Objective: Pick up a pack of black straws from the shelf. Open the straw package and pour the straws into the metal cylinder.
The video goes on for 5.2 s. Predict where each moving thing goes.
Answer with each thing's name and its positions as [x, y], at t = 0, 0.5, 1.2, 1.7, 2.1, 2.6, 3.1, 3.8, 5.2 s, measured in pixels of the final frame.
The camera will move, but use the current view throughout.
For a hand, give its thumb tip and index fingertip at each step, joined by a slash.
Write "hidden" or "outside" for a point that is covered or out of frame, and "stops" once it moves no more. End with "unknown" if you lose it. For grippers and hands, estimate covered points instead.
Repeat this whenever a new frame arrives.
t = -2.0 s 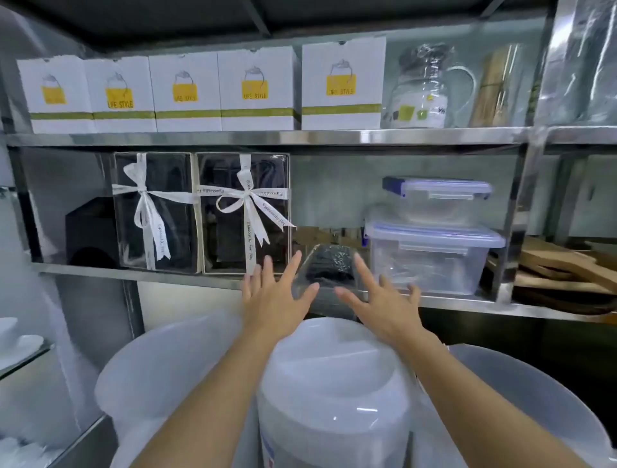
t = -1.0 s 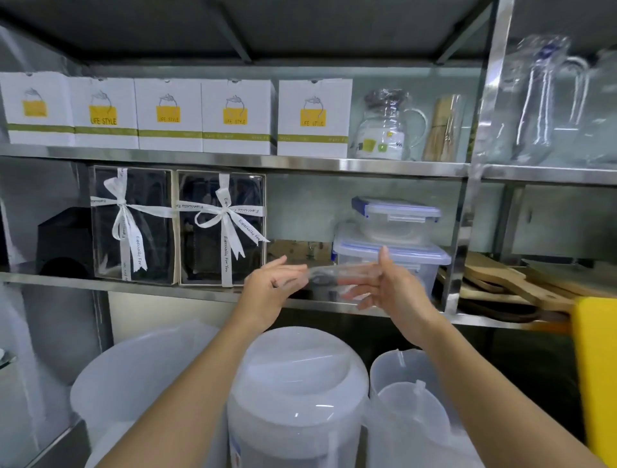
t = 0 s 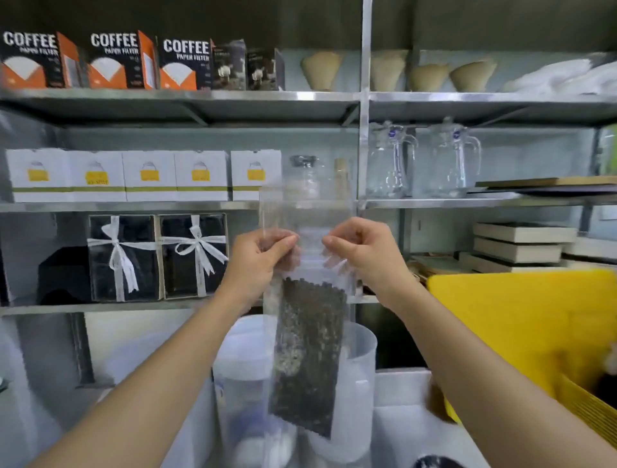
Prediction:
clear plastic bag: [308, 307] [418, 386] [557, 455] [577, 436] [528, 383] [560, 360] [586, 378] [554, 365] [539, 392]
bunch of black straws: [308, 354] [434, 448] outside outside outside [615, 442] outside [564, 439] outside
left hand: [292, 238]/[299, 238] [404, 321]/[369, 292] [575, 382]/[560, 364] [524, 338]/[537, 329] [425, 317]/[403, 307] [462, 320]/[449, 303] outside/[588, 340] [499, 341]/[529, 338] [600, 324]/[572, 285]
right hand: [322, 237]/[325, 242] [421, 297]/[432, 308] [541, 365]/[572, 359] [561, 333]/[604, 333] [593, 319]/outside outside [583, 329]/[607, 347] [572, 354]/[571, 349] [557, 335]/[549, 338]

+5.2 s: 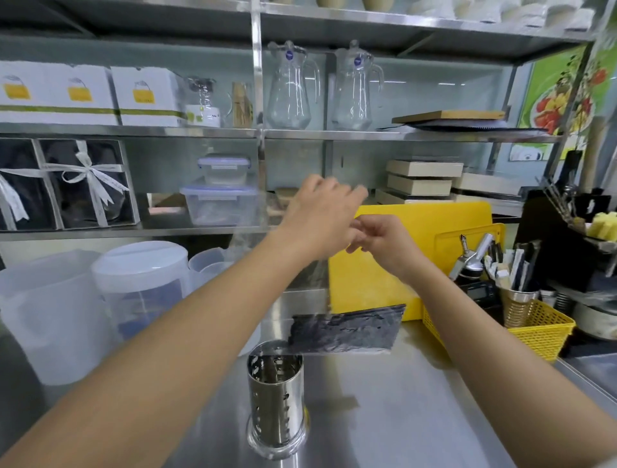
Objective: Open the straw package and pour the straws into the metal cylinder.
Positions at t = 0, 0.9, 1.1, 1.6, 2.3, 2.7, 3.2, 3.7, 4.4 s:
clear plastic bag: [323, 280] [308, 268] [299, 263] [303, 269] [318, 277] [335, 277] [342, 286] [350, 286] [350, 290]
bunch of black straws: [347, 330] [324, 328] [307, 322] [313, 333] [352, 328] [375, 325] [377, 331] [381, 332] [377, 341]
left hand: [366, 223]/[358, 194] [319, 193]/[324, 200] [313, 191]/[318, 198] [322, 201]/[320, 204] [255, 227]/[249, 225] [263, 245]/[258, 242] [306, 230]/[301, 231] [346, 231]/[339, 235] [346, 230]/[342, 238]
right hand: [350, 237]/[346, 241] [394, 273]/[395, 274] [381, 282]/[383, 284] [371, 273]/[370, 271] [393, 262]/[392, 263] [411, 260]/[409, 260] [408, 258]/[405, 256] [407, 255]/[406, 254] [421, 307]/[418, 311]

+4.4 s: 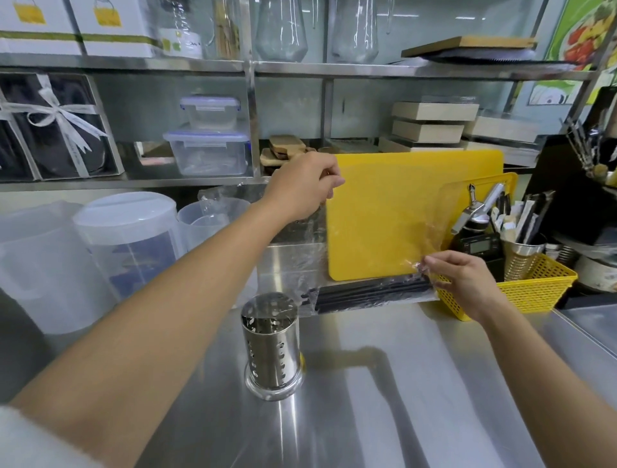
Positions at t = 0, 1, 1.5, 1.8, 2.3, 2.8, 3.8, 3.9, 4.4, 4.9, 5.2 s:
clear plastic bag: [347, 241] [311, 220] [293, 217] [291, 214] [273, 218] [243, 218] [241, 190] [243, 190] [247, 180] [367, 166] [442, 281]
bunch of black straws: [374, 293] [348, 268] [336, 266] [333, 259] [324, 258] [292, 278] [270, 313] stops
left hand: [344, 174]/[339, 184] [258, 179]/[260, 186] [229, 187]/[232, 193] [217, 195]/[222, 197] [200, 206]/[204, 207] [170, 227]/[173, 224] [166, 207]/[171, 212] [158, 204]/[162, 208] [153, 177]/[157, 179] [265, 171]/[268, 175] [361, 266]/[365, 273]
right hand: [422, 260]/[419, 263] [386, 196]/[386, 199] [361, 181]/[362, 187] [372, 178]/[369, 183] [374, 187]/[371, 192] [338, 162]/[336, 170] [343, 130]/[341, 138] [348, 124]/[346, 131] [361, 94]/[362, 101] [446, 126]/[450, 127] [514, 232]/[519, 237]

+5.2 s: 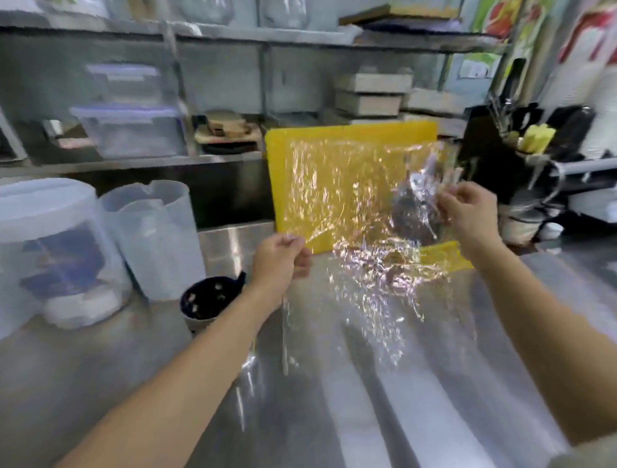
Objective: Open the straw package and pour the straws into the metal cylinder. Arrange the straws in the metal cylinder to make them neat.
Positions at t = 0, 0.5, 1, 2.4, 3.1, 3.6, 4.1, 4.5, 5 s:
clear plastic bag: [371, 246] [397, 375] [349, 315] stops
left hand: [300, 240]/[303, 247] [335, 351]/[329, 358] [311, 344]/[305, 346] [236, 287]/[233, 265] [217, 266]/[219, 261] [205, 268]/[205, 254] [201, 274]/[203, 260] [215, 268]/[214, 255] [216, 265]/[214, 257]
right hand: [438, 195]/[441, 199] [442, 324]/[442, 330] [428, 305]/[436, 299] [234, 277]/[239, 272] [222, 272]/[223, 271] [215, 271]/[219, 271] [213, 271]/[212, 261] stops

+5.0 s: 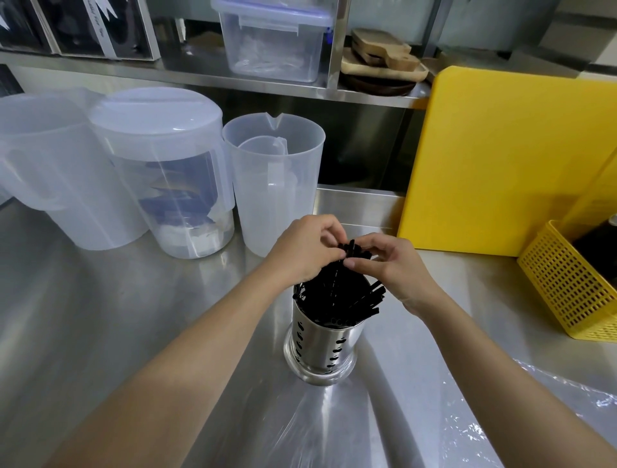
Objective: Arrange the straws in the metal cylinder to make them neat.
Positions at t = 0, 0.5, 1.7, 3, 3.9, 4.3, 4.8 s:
bunch of black straws: [336, 290] [336, 288] [336, 293] [336, 293] [337, 304] [339, 297] [339, 302]
left hand: [346, 253]/[349, 244] [346, 240]/[343, 232] [223, 205]/[223, 195] [313, 191]/[315, 191] [378, 230]/[378, 235] [355, 267]/[354, 271] [324, 283]/[324, 281]
right hand: [342, 261]/[344, 249] [344, 252]/[349, 253] [451, 176]/[451, 188] [358, 188]/[344, 197] [309, 276]/[319, 247] [338, 281]/[338, 274] [355, 297]/[354, 295]

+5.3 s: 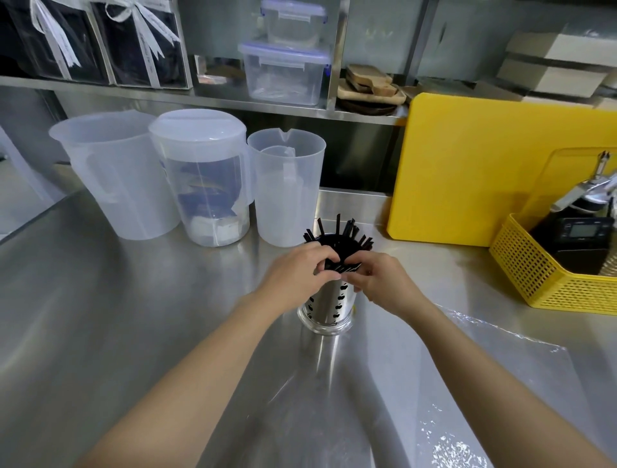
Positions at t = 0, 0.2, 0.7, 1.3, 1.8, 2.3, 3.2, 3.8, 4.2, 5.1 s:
bunch of black straws: [337, 249] [338, 246] [347, 247] [346, 249] [346, 249] [346, 249] [351, 253] [342, 247] [342, 247] [347, 249]
left hand: [339, 271]/[339, 259] [341, 268]/[342, 261] [358, 248]/[358, 232] [310, 172]/[313, 172] [330, 206]/[333, 209] [370, 226]/[380, 225] [375, 237]/[385, 222] [319, 189]/[327, 187] [328, 181]/[334, 164] [362, 224]/[372, 219]
right hand: [340, 274]/[340, 267] [346, 268]/[341, 270] [354, 224]/[356, 232] [367, 225]/[352, 191] [349, 210]/[343, 207] [387, 172]/[388, 207] [360, 206]/[361, 217] [398, 199]/[399, 193] [370, 219]/[371, 215] [354, 191]/[359, 179]

